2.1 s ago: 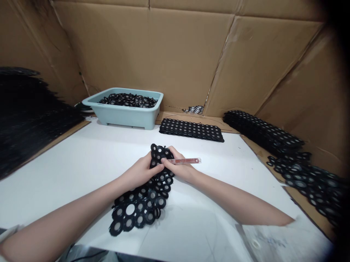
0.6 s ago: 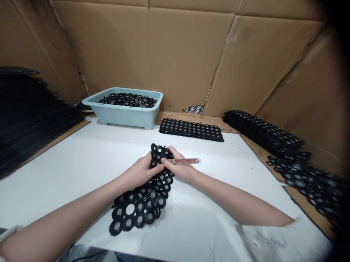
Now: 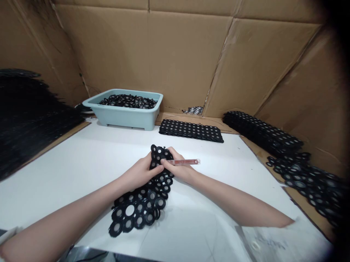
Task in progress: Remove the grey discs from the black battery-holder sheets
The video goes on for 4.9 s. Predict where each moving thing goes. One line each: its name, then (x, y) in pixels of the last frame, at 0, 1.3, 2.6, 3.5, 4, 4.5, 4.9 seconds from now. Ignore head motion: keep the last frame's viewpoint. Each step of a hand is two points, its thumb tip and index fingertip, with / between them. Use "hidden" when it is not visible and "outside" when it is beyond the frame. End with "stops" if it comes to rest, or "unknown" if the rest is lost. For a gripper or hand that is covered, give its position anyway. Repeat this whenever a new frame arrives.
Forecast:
slim reddish metal hand tool: (184, 162) (184, 162) (191, 155) (189, 155) (191, 158) (196, 155) (189, 157)
left hand: (164, 165)/(164, 156) (167, 173)/(164, 161) (162, 159)/(163, 150) (159, 158)/(158, 160) (161, 156)/(162, 157) (154, 166)/(163, 155) (157, 161)/(160, 154)
right hand: (163, 160)/(164, 158) (163, 160)/(165, 159) (166, 156)/(164, 154) (165, 154)/(164, 159) (169, 152)/(176, 151) (176, 144)/(176, 154) (169, 149)/(169, 158)

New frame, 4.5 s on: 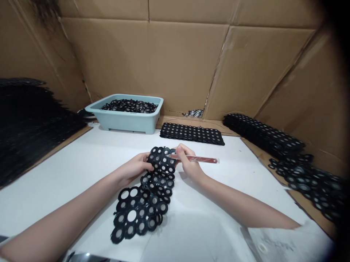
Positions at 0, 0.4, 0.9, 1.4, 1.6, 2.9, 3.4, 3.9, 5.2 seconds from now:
slim reddish metal hand tool: (197, 159) (190, 161) (189, 160) (192, 159) (191, 160) (190, 160) (190, 160) (190, 163) (186, 165)
left hand: (156, 171)/(165, 159) (159, 166)/(162, 159) (161, 166)/(161, 160) (163, 165)/(165, 165) (162, 166)/(163, 164) (163, 165)/(164, 162) stops
right hand: (177, 148)/(178, 158) (171, 153)/(170, 162) (169, 153)/(171, 162) (173, 151)/(174, 159) (171, 153)/(175, 162) (170, 154)/(176, 161) (170, 155)/(177, 163) (170, 157)/(177, 164) (166, 160)/(173, 170)

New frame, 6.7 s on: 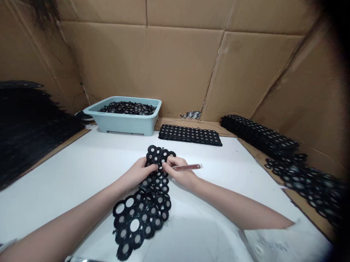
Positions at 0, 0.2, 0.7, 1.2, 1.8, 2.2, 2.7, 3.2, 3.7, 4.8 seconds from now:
slim reddish metal hand tool: (184, 167) (184, 167) (183, 167) (183, 169) (182, 170) (182, 171) (181, 173) (176, 175) (187, 159) (188, 154)
left hand: (159, 165)/(162, 165) (159, 164)/(161, 164) (160, 163)/(159, 163) (161, 163)/(161, 162) (162, 166)/(161, 165) (162, 164)/(159, 165) (162, 162)/(157, 168) (160, 158)/(155, 169) (158, 159)/(158, 157) (153, 151)/(156, 156)
right hand: (164, 163)/(172, 171) (164, 163)/(171, 171) (164, 163)/(172, 171) (164, 164)/(172, 171) (163, 164)/(170, 173) (164, 165)/(171, 173) (163, 165)/(167, 173) (162, 162)/(164, 170) (168, 153)/(167, 161) (174, 146)/(174, 156)

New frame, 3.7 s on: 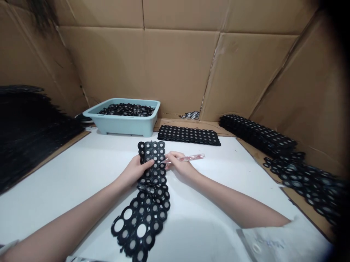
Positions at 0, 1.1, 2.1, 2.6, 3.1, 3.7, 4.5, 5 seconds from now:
black perforated sheet with grey discs: (149, 198) (151, 195) (162, 178) (162, 181) (159, 188) (165, 187) (167, 184) (167, 184)
slim reddish metal hand tool: (185, 159) (186, 154) (192, 148) (191, 150) (189, 149) (199, 155) (198, 158) (198, 158)
left hand: (156, 159)/(157, 158) (151, 152)/(155, 157) (144, 151)/(138, 160) (140, 148)/(132, 158) (144, 150)/(136, 160) (164, 152)/(165, 160) (170, 149)/(171, 151) (170, 150)/(171, 152)
right hand: (166, 154)/(166, 161) (172, 146)/(172, 157) (183, 139)/(180, 151) (180, 140)/(179, 151) (177, 139)/(178, 150) (187, 143)/(186, 152) (183, 145)/(182, 153) (182, 146)/(183, 151)

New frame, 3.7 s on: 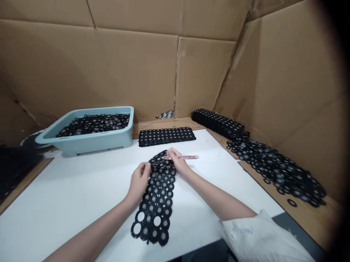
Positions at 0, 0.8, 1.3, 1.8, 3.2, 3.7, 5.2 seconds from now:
left hand: (150, 164)/(153, 169) (155, 158)/(157, 160) stops
right hand: (170, 150)/(170, 157) (166, 152)/(167, 159) (166, 153)/(167, 157) (166, 155)/(166, 150) stops

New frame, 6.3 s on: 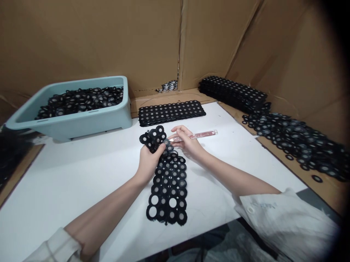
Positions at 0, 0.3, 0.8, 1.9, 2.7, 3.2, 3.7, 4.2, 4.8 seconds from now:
slim reddish metal hand tool: (195, 136) (194, 138) (193, 142) (198, 133) (192, 141) (193, 146) (185, 151) (193, 139) (187, 145)
left hand: (165, 143)/(165, 141) (164, 144)/(164, 142) (167, 145)/(166, 140) (165, 144)/(165, 141) (162, 143)/(164, 144) (162, 143)/(163, 144) (164, 147)/(165, 150) (162, 144)/(164, 151) (161, 144)/(160, 144)
right hand: (176, 129)/(175, 132) (175, 131)/(173, 134) (178, 132)/(168, 134) (178, 125)/(170, 132) (172, 134)/(176, 130) (175, 134)/(179, 127) (168, 139)/(171, 127) (174, 129)/(177, 140) (169, 136)/(176, 144)

